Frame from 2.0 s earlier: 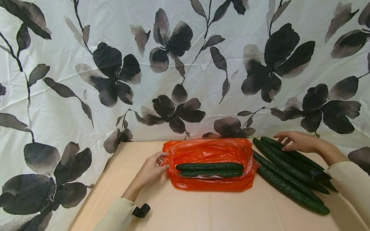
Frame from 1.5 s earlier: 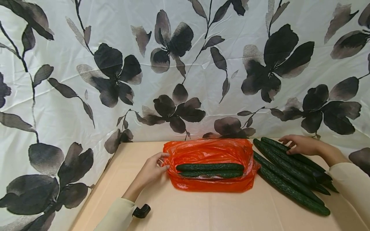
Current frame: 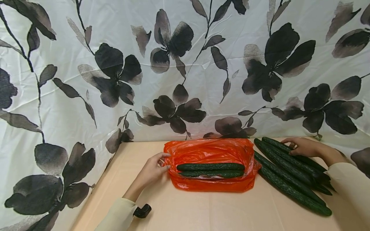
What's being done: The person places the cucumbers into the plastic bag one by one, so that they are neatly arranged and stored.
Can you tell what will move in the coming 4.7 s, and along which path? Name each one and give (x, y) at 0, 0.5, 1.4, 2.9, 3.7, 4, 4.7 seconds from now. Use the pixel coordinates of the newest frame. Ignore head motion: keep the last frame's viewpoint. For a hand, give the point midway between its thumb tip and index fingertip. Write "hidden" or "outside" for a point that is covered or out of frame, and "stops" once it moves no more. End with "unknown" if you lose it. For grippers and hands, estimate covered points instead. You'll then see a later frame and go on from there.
short dark green cucumber: (297, 154) (299, 153) (300, 152) (265, 141) (248, 140) (239, 139) (224, 140)
right hand: (286, 149) (287, 148) (288, 147) (258, 140) (239, 140) (231, 140) (216, 142)

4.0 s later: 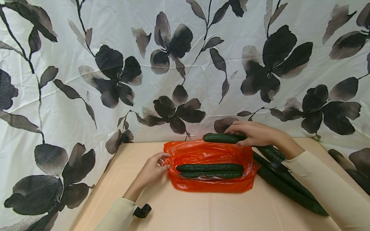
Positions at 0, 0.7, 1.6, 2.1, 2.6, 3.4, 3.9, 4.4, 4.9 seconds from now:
short dark green cucumber: (238, 139) (223, 140) (214, 146) (213, 149) (211, 153) (210, 156) (210, 160) stops
right hand: (230, 141) (215, 142) (207, 147) (205, 149) (204, 153) (201, 157) (202, 159) (206, 159) (210, 160)

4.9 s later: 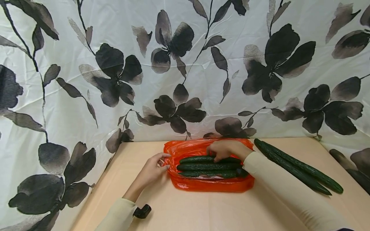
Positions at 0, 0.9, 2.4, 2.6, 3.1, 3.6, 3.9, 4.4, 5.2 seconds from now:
right hand: (210, 161) (214, 161) (246, 147) (250, 147) (262, 148) (271, 150) (276, 151) (282, 155) (290, 161)

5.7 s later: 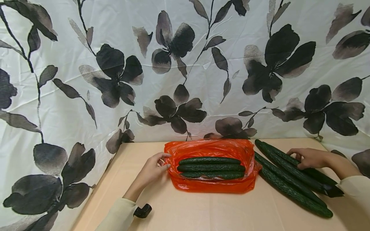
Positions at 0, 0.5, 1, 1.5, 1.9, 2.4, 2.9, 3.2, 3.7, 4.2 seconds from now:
long dark green cucumber: (307, 168) (306, 168) (306, 163) (303, 160) (297, 155) (285, 148) (273, 143) (266, 141) (255, 139) (244, 139)
right hand: (293, 162) (294, 163) (295, 159) (290, 155) (284, 150) (273, 145) (262, 142) (255, 140) (246, 139) (236, 139)

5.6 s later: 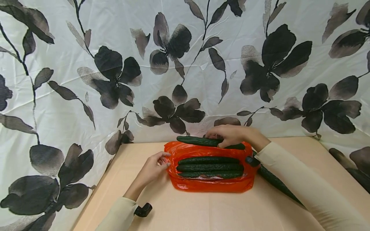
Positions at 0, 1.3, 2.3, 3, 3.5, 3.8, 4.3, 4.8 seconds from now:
long dark green cucumber: (212, 142) (210, 149) (209, 153) stops
right hand: (210, 143) (207, 150) (205, 153) (212, 153) (223, 148) (231, 146) (243, 147) (254, 147)

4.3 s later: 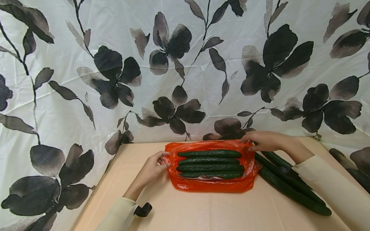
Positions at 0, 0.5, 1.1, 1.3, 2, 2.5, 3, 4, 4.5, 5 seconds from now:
dark green cucumber with a pointed end: (288, 166) (288, 166) (288, 166) (288, 166) (288, 166) (288, 166) (291, 168) (290, 167) (294, 164) (294, 159)
right hand: (244, 148) (254, 148) (265, 152) (267, 154) (274, 159) (277, 162) (278, 161) (277, 160) (283, 160) (282, 154)

